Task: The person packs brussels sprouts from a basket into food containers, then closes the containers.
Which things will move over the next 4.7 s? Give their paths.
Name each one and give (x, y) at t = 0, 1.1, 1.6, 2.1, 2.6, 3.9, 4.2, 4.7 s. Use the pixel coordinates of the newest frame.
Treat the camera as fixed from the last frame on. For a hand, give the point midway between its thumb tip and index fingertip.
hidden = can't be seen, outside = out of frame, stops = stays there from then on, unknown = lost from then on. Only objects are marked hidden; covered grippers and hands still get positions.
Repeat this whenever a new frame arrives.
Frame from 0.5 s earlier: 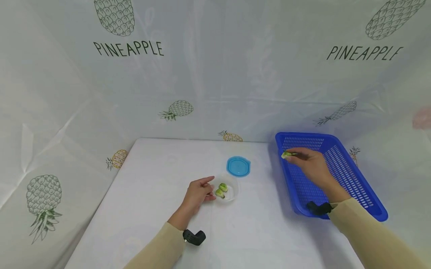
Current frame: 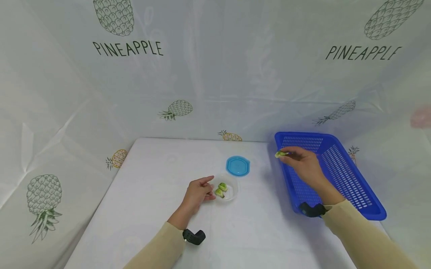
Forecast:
green brussels sprout: (279, 155) (245, 167) (236, 177) (233, 180) (231, 192) stops
right hand: (283, 156) (248, 169) (236, 179) (233, 182) (232, 183) (246, 164) (265, 147) (293, 138)

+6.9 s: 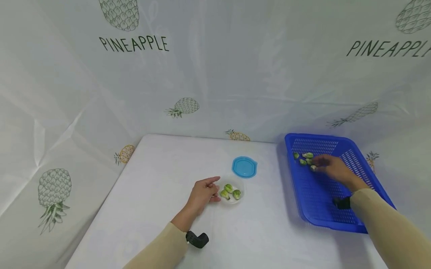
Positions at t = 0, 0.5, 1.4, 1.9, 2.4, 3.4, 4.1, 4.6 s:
green brussels sprout: (314, 168) (310, 171) (311, 159) (310, 156) (306, 155) (289, 158) (276, 163) (263, 167)
right hand: (318, 166) (313, 171) (315, 158) (314, 154) (311, 154) (293, 159) (280, 163) (267, 169)

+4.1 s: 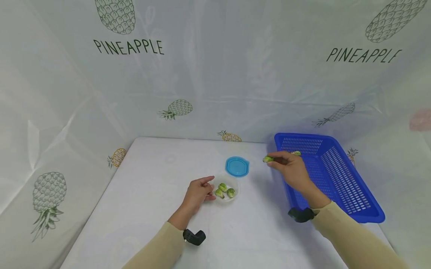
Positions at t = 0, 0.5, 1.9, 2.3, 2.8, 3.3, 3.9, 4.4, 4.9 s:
green brussels sprout: (267, 159) (256, 163) (231, 183) (229, 186) (228, 189) (227, 195) stops
right hand: (271, 160) (259, 166) (232, 186) (229, 188) (227, 191) (227, 190) (231, 186) (245, 173) (269, 154)

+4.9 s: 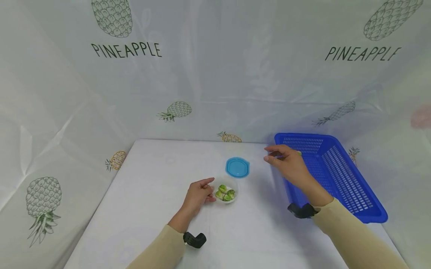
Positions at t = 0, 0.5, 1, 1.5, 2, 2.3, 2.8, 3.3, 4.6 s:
green brussels sprout: (298, 160) (298, 160) (298, 160) (298, 160) (298, 161) (299, 163) (295, 166) (293, 167) (295, 154)
right hand: (268, 154) (294, 144) (300, 148) (301, 155) (299, 162) (302, 162) (299, 167) (296, 169) (300, 155)

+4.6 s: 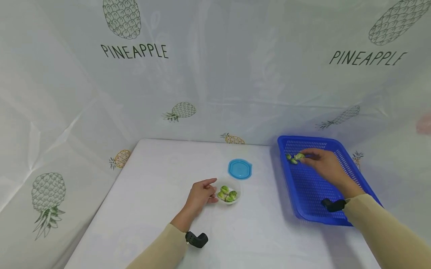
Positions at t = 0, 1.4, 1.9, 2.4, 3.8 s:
green brussels sprout: (299, 157) (278, 160) (268, 163) (253, 168) (231, 187)
right hand: (304, 158) (282, 161) (272, 164) (256, 171) (235, 185)

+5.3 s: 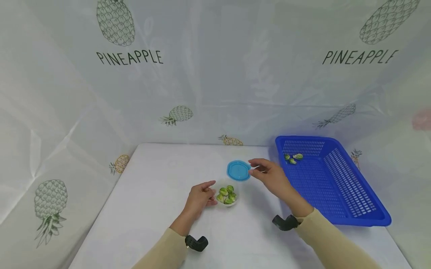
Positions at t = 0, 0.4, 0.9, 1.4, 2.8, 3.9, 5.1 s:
right hand: (252, 168) (276, 152) (296, 144) (301, 147) (304, 160) (308, 161) (298, 154)

